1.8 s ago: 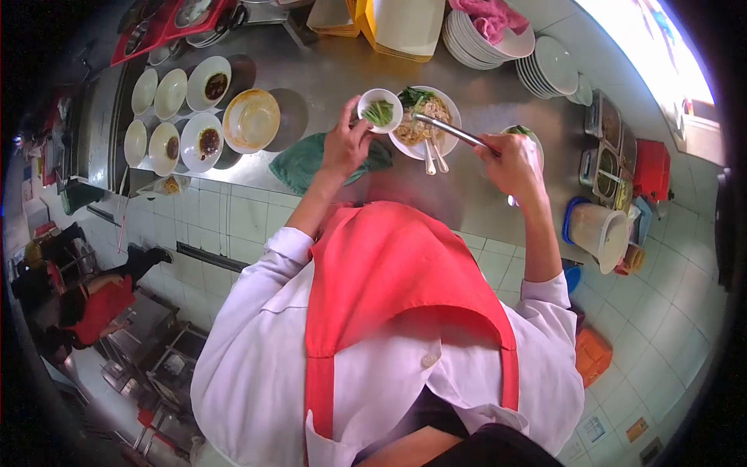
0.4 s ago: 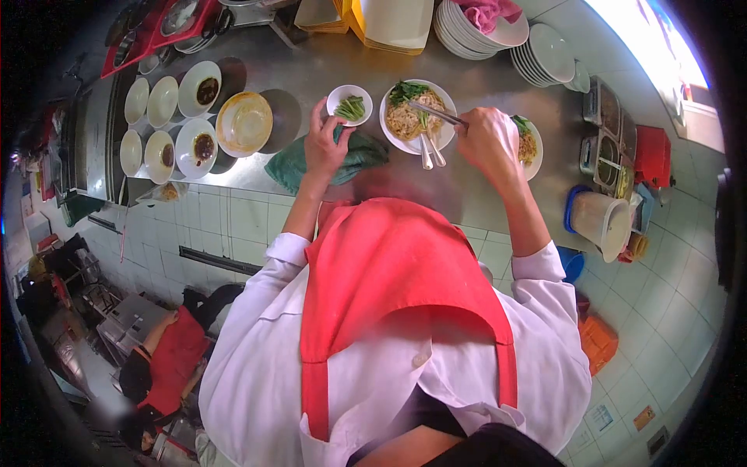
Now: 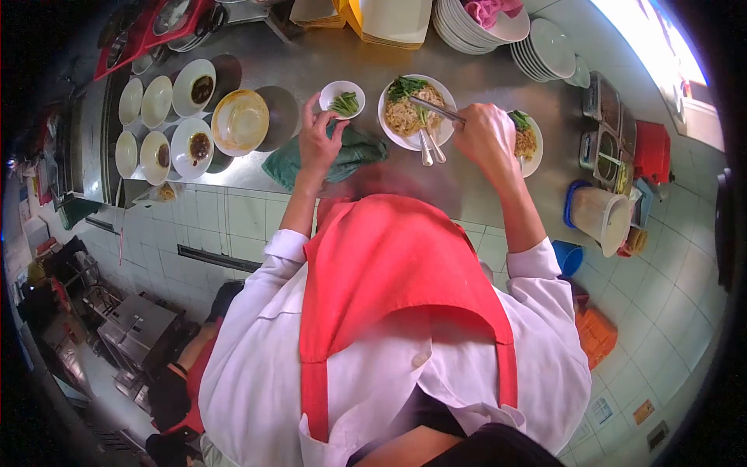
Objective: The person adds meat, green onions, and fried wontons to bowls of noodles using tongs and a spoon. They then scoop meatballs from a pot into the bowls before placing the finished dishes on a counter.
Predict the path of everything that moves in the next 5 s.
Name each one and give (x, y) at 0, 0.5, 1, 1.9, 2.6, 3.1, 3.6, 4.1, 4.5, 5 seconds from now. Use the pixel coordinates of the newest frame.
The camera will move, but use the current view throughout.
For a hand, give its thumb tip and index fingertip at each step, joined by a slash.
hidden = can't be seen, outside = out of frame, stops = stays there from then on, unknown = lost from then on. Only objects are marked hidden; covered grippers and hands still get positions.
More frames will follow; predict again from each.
metal tongs: (439, 110) (452, 113) (464, 85) (410, 80) (352, 36) outside outside outside outside (398, 256)
small white bowl of greens: (342, 100) (320, 94) (288, 70) stops
left hand: (347, 122)/(337, 116) (327, 112)/(318, 108) (320, 87)/(309, 78) (403, 120)/(406, 114) (324, 116)/(322, 110) (287, 210)/(283, 207) (316, 190)/(320, 186) (352, 168)/(350, 161) (391, 169)/(382, 166) (394, 227)/(393, 228)
right hand: (463, 127)/(468, 126) (478, 133)/(479, 128) (451, 130)/(464, 131) (415, 118)/(426, 114) (344, 84)/(351, 81) (283, 31)/(299, 25) (287, 88)/(288, 66) outside outside (422, 256)/(424, 250)

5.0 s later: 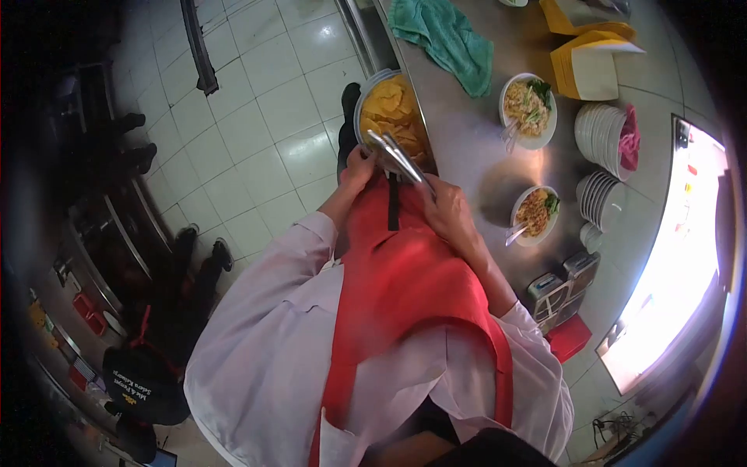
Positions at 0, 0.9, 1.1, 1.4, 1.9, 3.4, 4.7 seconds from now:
metal tongs: (400, 160) (385, 157) (384, 157) (395, 159) (385, 156) (415, 169) (435, 188)
fried wonton: hidden hidden hidden hidden hidden (382, 132) (525, 106)
right hand: (421, 187)/(422, 186) (396, 164)/(411, 166) (397, 164)/(411, 166) (414, 170)/(420, 170) (395, 162)/(408, 161) (437, 191)/(439, 190) (448, 206)/(454, 203)

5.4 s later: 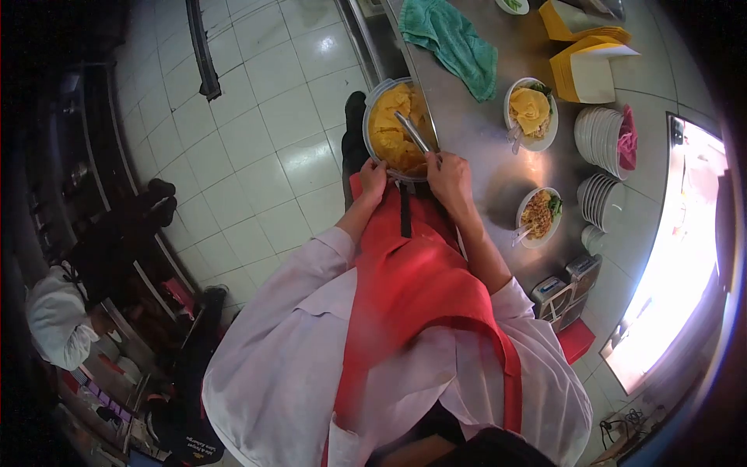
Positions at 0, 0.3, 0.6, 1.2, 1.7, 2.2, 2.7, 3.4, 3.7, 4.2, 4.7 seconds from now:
metal tongs: (414, 135) (413, 136) (410, 133) (414, 145) (420, 176) (414, 169) (407, 143) (399, 139) (407, 131) (541, 166) (563, 277)
plastic tub of fried wontons: (399, 126) (399, 129) (398, 128) (397, 128) (387, 124) (379, 118) (382, 117) (380, 115) (382, 114) (394, 110) hidden
fried wonton: hidden hidden hidden hidden hidden hidden hidden (391, 144) (390, 144) (504, 119) (527, 171)
left hand: (385, 159)/(387, 159) (385, 164)/(388, 166) (385, 164)/(387, 165) (373, 161)/(381, 161) (360, 155)/(362, 155) (357, 155)/(359, 154) (355, 149)/(356, 147) (354, 147)/(353, 146) (355, 147)/(356, 147) (382, 134)/(382, 131) (415, 122)/(413, 124)
right hand: (431, 153)/(438, 162) (427, 154)/(434, 164) (423, 151)/(427, 155) (427, 166)/(432, 169) (435, 197)/(438, 200) (429, 190)/(437, 188) (425, 146)/(438, 143) (418, 130)/(422, 123) (432, 121)/(434, 117) (559, 204)/(550, 202) (563, 284)/(557, 291)

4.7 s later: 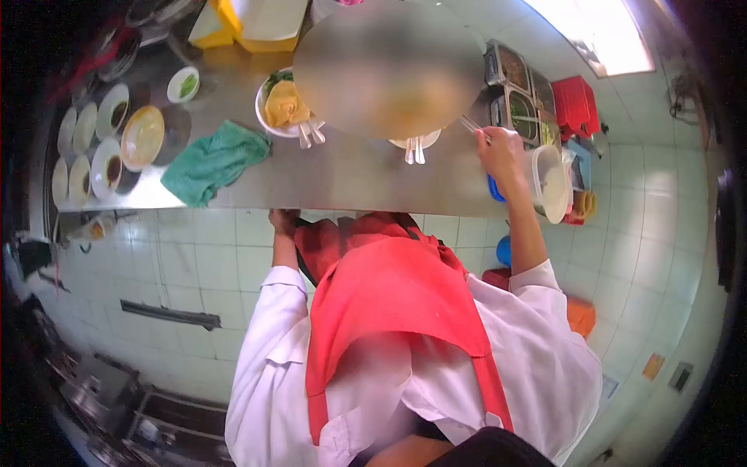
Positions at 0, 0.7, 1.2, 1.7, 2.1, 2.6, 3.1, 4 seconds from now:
metal tongs: (472, 126) (500, 203) (558, 293) (594, 244) (579, 201) (574, 194) (574, 197) (625, 183)
fried wonton: (349, 121) (428, 113) stops
left hand: (285, 198)/(287, 198) (258, 184)/(267, 181) (303, 222)/(299, 207) (399, 194)/(390, 194) (485, 215)/(480, 208) (511, 226)/(493, 230) (501, 238)/(492, 225) (369, 238)/(365, 238)
right hand: (477, 131)/(486, 137) (511, 225)/(510, 228) (558, 299)/(552, 296) (593, 250)/(586, 250) (579, 201)/(572, 205) (573, 195)/(568, 194) (571, 199)/(568, 203) (627, 199)/(622, 197)

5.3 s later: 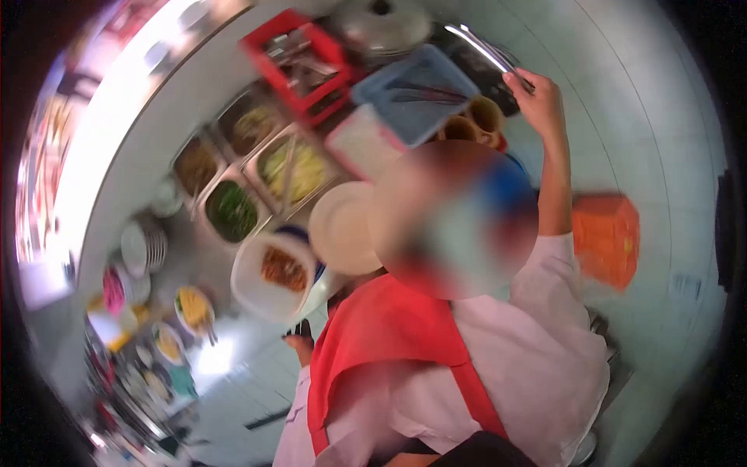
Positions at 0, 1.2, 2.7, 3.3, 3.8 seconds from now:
metal tongs: (488, 53) (550, 83) (118, 357) hidden hidden
white bowl of brown noodles: (195, 311) (195, 311) (192, 314) (204, 347) (199, 399)
fried wonton: (194, 305) (194, 305) (190, 304) (204, 340) (195, 392)
meatball: hidden hidden (201, 326) (214, 358) (214, 410)
left hand: (278, 336)/(288, 328) (295, 344)/(303, 337) (200, 326)/(202, 313) (214, 359)/(215, 349) (218, 411)/(215, 402)
right hand: (502, 77)/(509, 77) (543, 81)/(541, 79) (122, 350)/(124, 342) (115, 351)/(114, 343) (175, 336)/(174, 333)

